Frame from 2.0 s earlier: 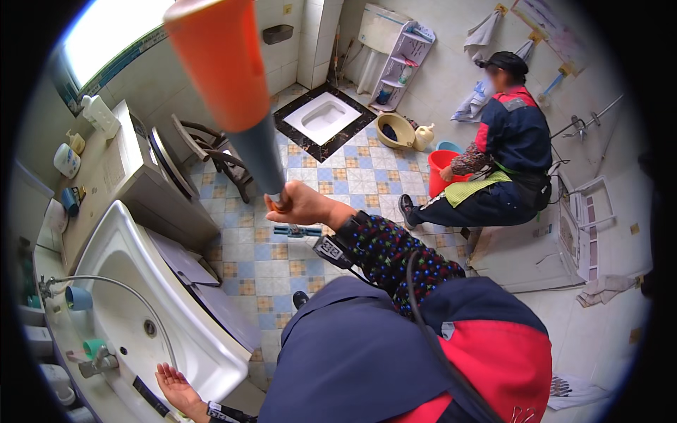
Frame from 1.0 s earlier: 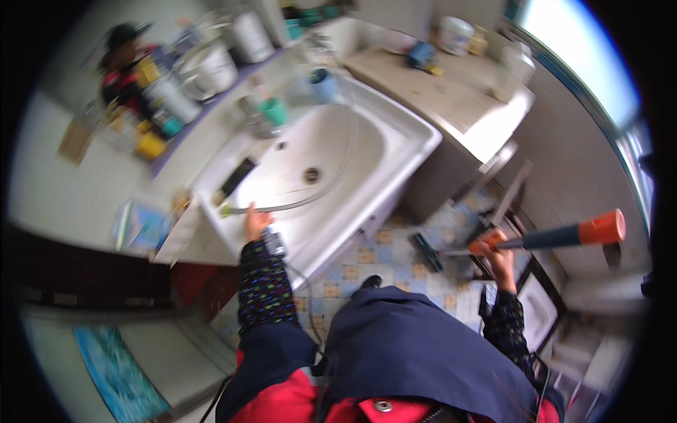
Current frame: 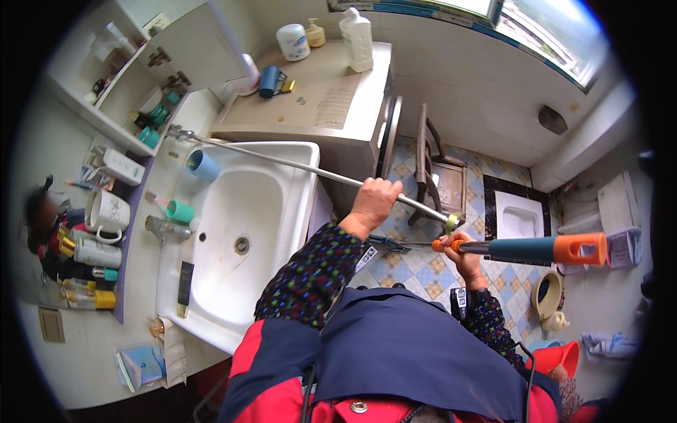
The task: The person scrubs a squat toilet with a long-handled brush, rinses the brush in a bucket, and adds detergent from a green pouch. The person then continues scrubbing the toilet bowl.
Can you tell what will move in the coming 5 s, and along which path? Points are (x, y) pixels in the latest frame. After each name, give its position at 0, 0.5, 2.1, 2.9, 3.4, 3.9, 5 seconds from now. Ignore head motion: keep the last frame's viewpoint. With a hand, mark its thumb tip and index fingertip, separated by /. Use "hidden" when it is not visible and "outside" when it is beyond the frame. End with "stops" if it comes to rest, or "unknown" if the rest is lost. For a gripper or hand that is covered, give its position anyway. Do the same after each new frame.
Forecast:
long-handled orange and teal brush: (457, 246) (432, 270) (440, 256) (435, 237) (434, 233) (433, 225) (419, 269)
flexible metal hose with green tip: (315, 170) (303, 150) (318, 172) (218, 138) (232, 139) (287, 124) (330, 152)
left hand: (395, 193)/(395, 192) (366, 197)/(364, 196) (348, 188)/(348, 189) (250, 157)/(246, 155) (220, 131)/(217, 136) (277, 114)/(285, 116) (362, 161)/(367, 166)
right hand: (444, 249)/(448, 246) (421, 266)/(423, 261) (429, 250)/(432, 244) (419, 236)/(423, 232) (418, 233)/(422, 229) (418, 223)/(420, 219) (410, 212)/(406, 222)

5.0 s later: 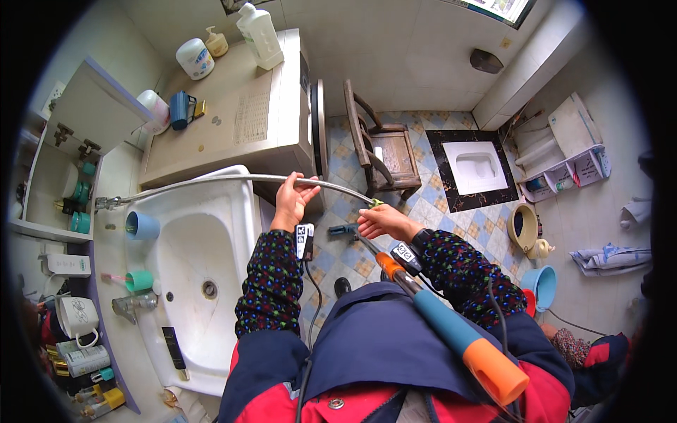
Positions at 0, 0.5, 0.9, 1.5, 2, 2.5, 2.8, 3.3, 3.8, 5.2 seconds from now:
long-handled orange and teal brush: (391, 269) (402, 267) (496, 183) (569, 157) (557, 127) (550, 136) (564, 131) (577, 123) (573, 113) (572, 118)
flexible metal hose with green tip: (254, 178) (240, 171) (272, 174) (346, 158) hidden hidden hidden hidden hidden hidden
left hand: (293, 172)/(300, 175) (291, 183)/(293, 188) (307, 180)/(305, 192) (407, 198)/(401, 208) (470, 132)/(467, 136) (565, 118)/(560, 109) (574, 111)/(572, 111) (579, 112)/(577, 110) (573, 100)/(571, 98) (568, 114)/(565, 108)
right hand: (363, 211)/(362, 223) (399, 266)/(390, 256) (494, 185)/(497, 181) (569, 155)/(573, 154) (556, 126)/(557, 124) (550, 118)/(551, 121) (553, 113)/(554, 117) (566, 121)/(565, 119) (589, 122)/(590, 121) (574, 116)/(573, 115)

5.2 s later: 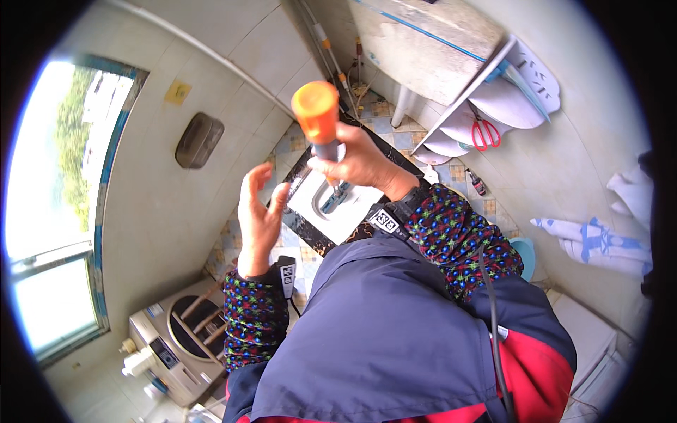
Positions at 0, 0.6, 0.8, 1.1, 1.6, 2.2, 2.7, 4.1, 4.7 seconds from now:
long-handled orange and teal brush: (327, 153) (285, 242) (273, 264) (282, 269) (315, 283) (333, 275) (348, 334) (394, 361) (402, 360)
left hand: (289, 189)/(271, 174) (293, 319)/(295, 321) (296, 325)/(298, 328) (292, 335)/(295, 337) (314, 338)/(316, 340) (316, 336)/(317, 338) outside/(334, 410) (430, 405)/(425, 405) outside/(438, 415)
right hand: (316, 164)/(318, 145) (295, 194)/(298, 192) (283, 229)/(286, 226) (292, 231)/(295, 226) (333, 253)/(339, 247) (367, 245)/(372, 239) (352, 378)/(349, 373) (410, 379)/(408, 381) (397, 349)/(398, 349)

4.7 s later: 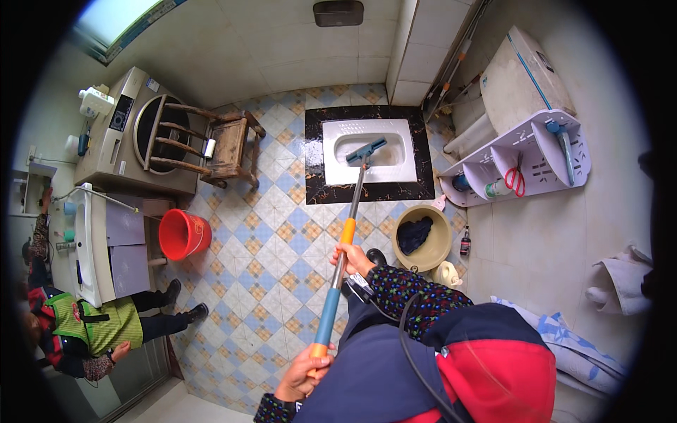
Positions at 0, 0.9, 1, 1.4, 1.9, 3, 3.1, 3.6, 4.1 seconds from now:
long-handled orange and teal brush: (347, 235) (347, 229) (354, 211) (358, 207) (356, 212) (365, 215) (365, 202) (423, 91) (393, 83)
left hand: (323, 360)/(329, 348) (335, 321)/(344, 331) (340, 316)/(350, 327) (346, 315)/(352, 324) (339, 311)/(348, 319) (321, 292)/(333, 301) (319, 283)/(332, 293) (366, 119)/(365, 126) (336, 87)/(334, 105)
right hand: (336, 244)/(335, 247) (338, 246)/(345, 243) (342, 238)/(348, 238) (344, 235)/(350, 234) (342, 231)/(348, 231) (369, 217)/(371, 227) (393, 199)/(395, 205) (550, 72)/(551, 70) (543, 62)/(542, 64)

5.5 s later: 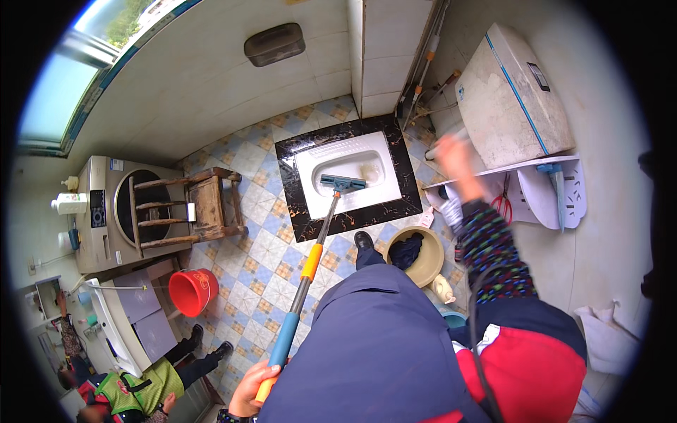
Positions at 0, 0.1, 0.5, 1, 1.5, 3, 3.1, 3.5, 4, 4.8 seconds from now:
long-handled orange and teal brush: (312, 262) (307, 283) (308, 331) (316, 334) (328, 314) (331, 313) (331, 319) (328, 336) (330, 359) (333, 358)
left hand: (275, 367)/(285, 362) (275, 379)/(285, 376) (296, 412)/(299, 413) (320, 404)/(319, 406) (327, 401)/(328, 400) (344, 401)/(343, 401) (343, 400)/(341, 401) outside outside outside
right hand: (438, 152)/(439, 151) (363, 233)/(366, 237) (301, 337)/(303, 337) (312, 328)/(314, 328) (317, 316)/(319, 317) (326, 324)/(328, 320) (326, 324)/(328, 320) (319, 339)/(322, 335) (320, 335)/(324, 338) (324, 338)/(327, 338)

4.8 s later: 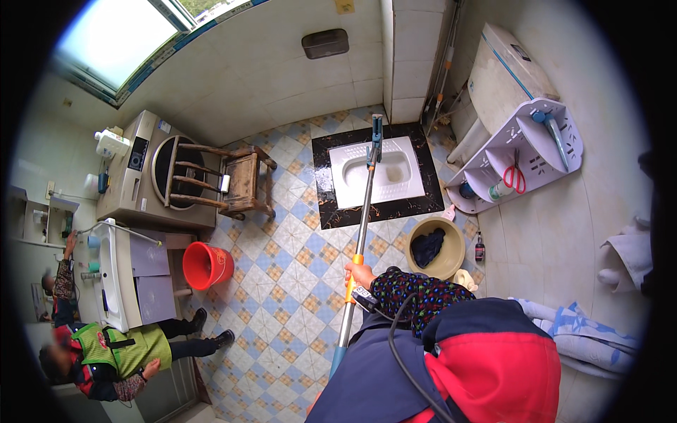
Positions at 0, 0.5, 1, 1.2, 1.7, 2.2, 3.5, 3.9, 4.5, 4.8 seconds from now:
long-handled orange and teal brush: (353, 279) (346, 292) (362, 335) (339, 342) (297, 269) (326, 290) (500, 389) (507, 382) (511, 409) (517, 420)
left hand: (334, 394)/(330, 388) (326, 405)/(321, 399) outside outside (144, 300)/(144, 306) (181, 204)/(178, 210) outside outside unknown
right hand: (345, 266)/(348, 268) (335, 278)/(338, 281) (371, 279)/(374, 284) (360, 289)/(363, 291) (325, 247)/(324, 251) (367, 284)/(364, 286) (480, 345)/(479, 347) (476, 341)/(477, 340) (487, 367)/(486, 365) (483, 376)/(487, 373)

